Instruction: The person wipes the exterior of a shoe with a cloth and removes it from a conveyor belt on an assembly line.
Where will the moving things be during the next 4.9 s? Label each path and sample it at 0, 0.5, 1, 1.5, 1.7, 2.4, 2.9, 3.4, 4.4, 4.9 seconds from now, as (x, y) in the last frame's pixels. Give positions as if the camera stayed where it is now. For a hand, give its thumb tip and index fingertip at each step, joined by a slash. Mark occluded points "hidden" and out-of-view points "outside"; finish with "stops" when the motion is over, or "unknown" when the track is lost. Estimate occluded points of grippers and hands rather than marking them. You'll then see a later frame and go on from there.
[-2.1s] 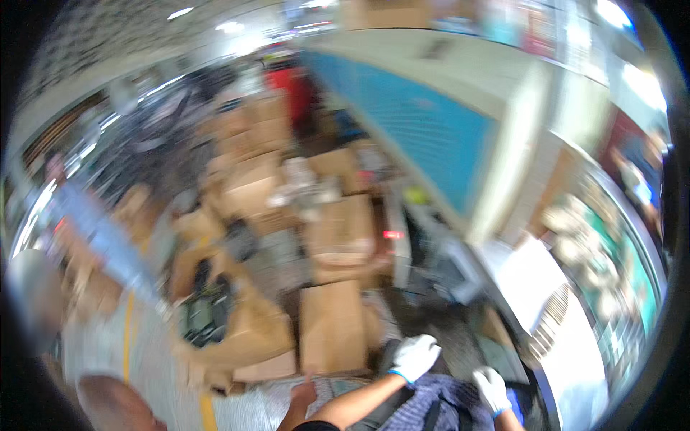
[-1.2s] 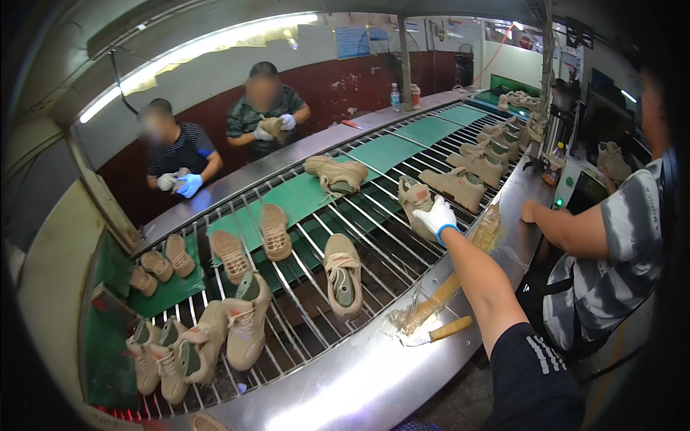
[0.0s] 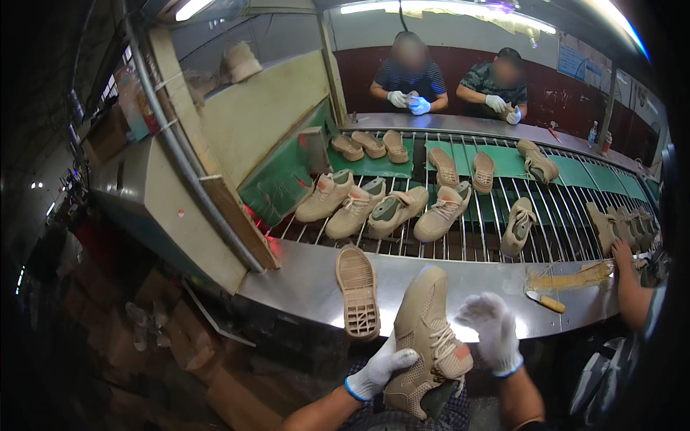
beige lace-up shoe upper: (427, 340) (456, 369) (470, 360) (443, 396) (444, 396) (454, 395) (472, 392) (473, 399) (415, 380) (420, 379)
tan rubber sole: (357, 292) (371, 293) (436, 373) (428, 365) (428, 364) (430, 381) (467, 364) (472, 369) (436, 360) (451, 390)
left hand: (423, 351)/(429, 322) (367, 248)/(356, 252) (438, 332)/(442, 317) (431, 395)/(441, 347) (431, 393)/(439, 345) (450, 380)/(464, 343) (448, 375)/(471, 339) (451, 389)/(473, 351) (417, 357)/(422, 328) (420, 358)/(426, 330)
right hand: (493, 339)/(474, 307) (439, 323)/(418, 330) (431, 338)/(415, 346) (457, 385)/(432, 390) (450, 385)/(429, 389) (476, 381)/(442, 382) (496, 381)/(463, 376) (496, 387)/(466, 381) (450, 384)/(454, 354) (438, 332)/(438, 328)

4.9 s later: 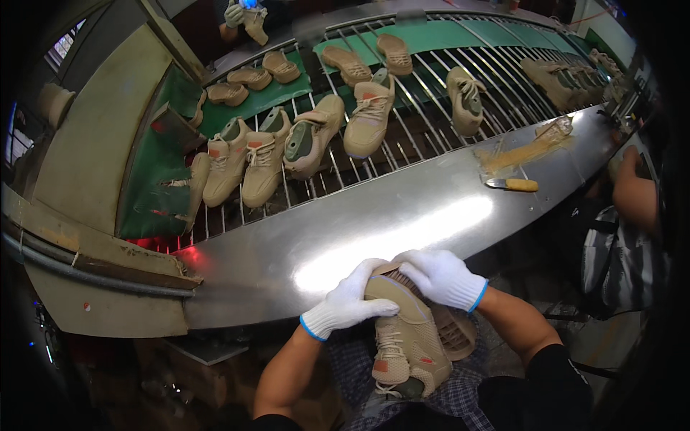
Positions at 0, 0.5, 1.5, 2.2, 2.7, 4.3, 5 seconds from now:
beige lace-up shoe upper: (406, 336) (402, 351) (387, 357) (376, 343) (365, 319) (397, 311) (410, 317)
tan rubber sole: (447, 321) (425, 313) (407, 318) (408, 287) (396, 298) (417, 346) (421, 334)
left hand: (396, 310)/(389, 268) (408, 281)/(406, 279) (382, 273)/(382, 277) (316, 291)/(338, 273) (368, 343)/(342, 283) (416, 360)/(392, 342) (401, 365)/(371, 306)
right hand: (404, 272)/(402, 263) (413, 340)/(433, 291) (413, 352)/(400, 315) (395, 372)/(412, 286) (429, 296)/(396, 283) (418, 368)/(418, 324) (428, 356)/(429, 293)

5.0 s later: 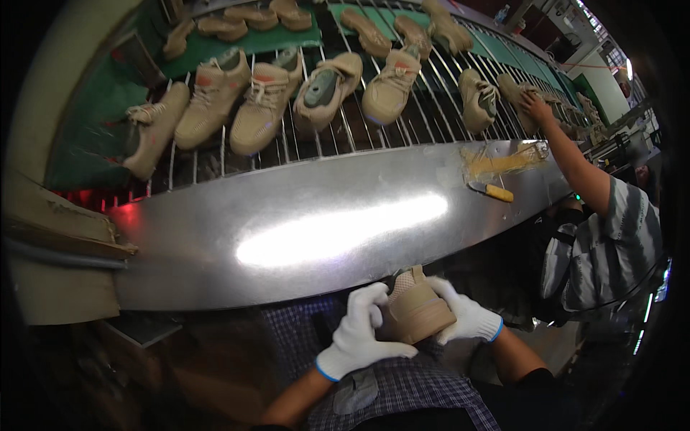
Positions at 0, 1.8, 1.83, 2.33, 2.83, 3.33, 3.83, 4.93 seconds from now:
beige lace-up shoe upper: (415, 303) (386, 236) (390, 241) (386, 273) (351, 215) (355, 222) (339, 215) (339, 247)
tan rubber sole: (427, 321) (403, 187) (409, 194) (398, 235) (361, 187) (381, 186) (371, 180) (331, 217)
yellow-handled knife: (492, 191) (492, 191) (492, 191) (492, 191) (482, 190) (425, 258) (407, 228) (472, 215)
left hand: (412, 354)/(382, 290) (443, 296)/(443, 255) (448, 302)/(453, 263) (428, 336)/(460, 308) (411, 272)/(433, 224) (404, 249)/(386, 161) (398, 233)/(378, 155) (368, 297)/(392, 239)
right hand: (429, 344)/(426, 280) (474, 205)/(451, 171) (480, 214)/(456, 180) (464, 276)/(464, 244) (496, 200)/(498, 180) (433, 263)/(434, 244) (412, 222)/(403, 228) (462, 223)/(475, 211)

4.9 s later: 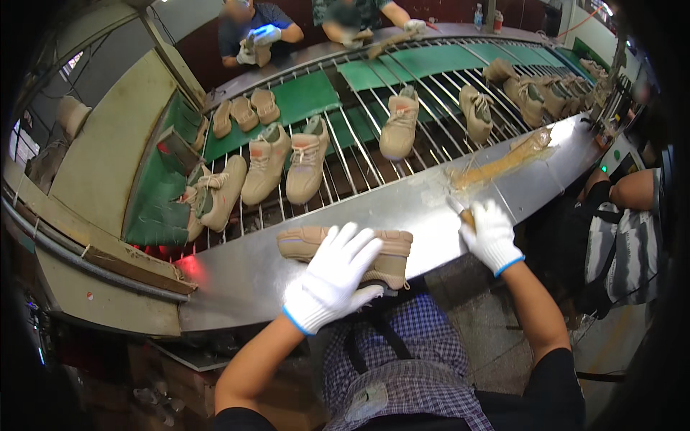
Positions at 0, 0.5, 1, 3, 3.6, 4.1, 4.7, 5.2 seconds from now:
beige lace-up shoe upper: (356, 262) (338, 256) (353, 233) (447, 114) stops
tan rubber sole: (345, 240) (333, 229) (364, 206) (460, 111) stops
beige lace-up shoe upper: (475, 113) (475, 113) (475, 113) (475, 113) (476, 102) (493, 99) (281, 259) (317, 246)
beige lace-up shoe upper: (399, 125) (399, 125) (399, 125) (399, 125) (399, 125) (399, 125) (399, 125) (423, 118)
tan rubber sole: (390, 43) (390, 43) (390, 43) (369, 152) (372, 179) stops
tan rubber sole: hidden hidden hidden (381, 69) (371, 82) (243, 278) (217, 271) (217, 271)
left hand: (376, 291)/(379, 243) (371, 287)/(370, 265) (358, 280)/(322, 226) (361, 50)/(365, 68) (372, 81)/(372, 82) (237, 221)/(244, 222) (289, 277)/(269, 248) (264, 287)/(235, 268)
right hand: (459, 224)/(470, 211) (366, 241)/(366, 225) (377, 210)/(357, 182) (379, 162)/(361, 165) (476, 126)/(495, 118) (516, 118)/(502, 116) (348, 197)/(356, 174) (403, 125)/(418, 124)

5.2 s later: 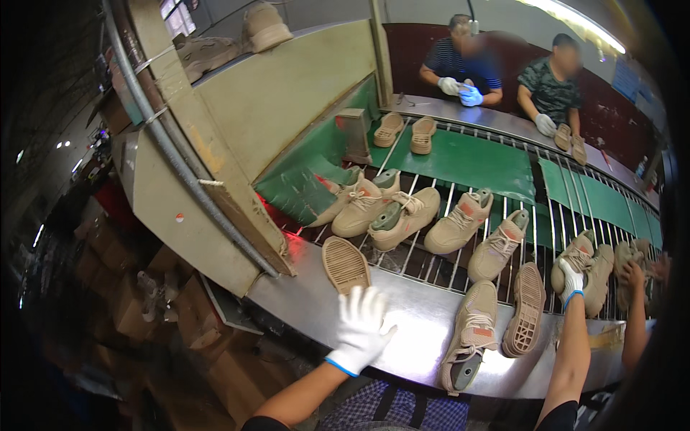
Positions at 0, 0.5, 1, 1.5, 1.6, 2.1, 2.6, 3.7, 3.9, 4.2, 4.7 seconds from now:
beige lace-up shoe upper: (471, 335) (471, 335) (471, 335) (471, 335) (471, 335) (461, 329) (449, 405) outside outside outside outside
beige lace-up shoe upper: (574, 261) (563, 230) (373, 304) (351, 306) stops
tan rubber sole: (524, 309) (524, 309) (524, 309) (543, 304) (534, 299) (404, 318) (396, 312) (436, 402) (437, 403) (441, 406) (466, 419)
tan rubber sole: (347, 269) (312, 276) (310, 289) stops
left hand: (395, 329)/(386, 301) (305, 330)/(301, 312) (358, 331)/(342, 299) (430, 353)/(429, 321) (430, 347)/(426, 305) (401, 336)/(399, 309) (412, 277)/(388, 254) outside/(457, 399) outside/(457, 401) (444, 430)/(473, 398) (450, 430)/(488, 409)
right hand: (559, 258)/(565, 261) (563, 253)/(560, 236) (435, 274)/(435, 243) (523, 342)/(536, 331) (501, 358)/(517, 346) (476, 311)/(467, 314) (483, 412)/(478, 402) (442, 427)/(419, 423) (443, 427)/(420, 423) (451, 429)/(433, 417) outside/(460, 418)

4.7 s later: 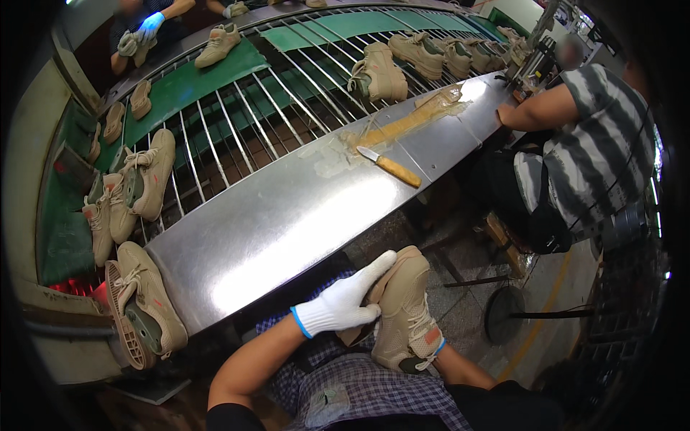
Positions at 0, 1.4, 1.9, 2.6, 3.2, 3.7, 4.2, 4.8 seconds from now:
beige lace-up shoe upper: (406, 315) (304, 316) (292, 341) (287, 342) (288, 351) (287, 336) (267, 342) (289, 339)
tan rubber sole: (381, 282) (288, 265) (272, 292) (294, 305) (297, 310) (280, 299) (264, 320) (343, 317)
left hand: (375, 307)/(386, 256) (290, 306)/(242, 234) (270, 318)/(261, 276) (266, 290)/(264, 271) (272, 272)/(268, 283) (213, 260)/(241, 258) (212, 335)/(224, 299) (292, 352)/(268, 307)
right hand: (412, 287)/(381, 283) (329, 307)/(320, 295) (304, 305)/(285, 282) (292, 331)/(300, 280) (299, 322)/(279, 284) (269, 330)/(251, 277) (325, 294)/(297, 286) (367, 301)/(350, 296)

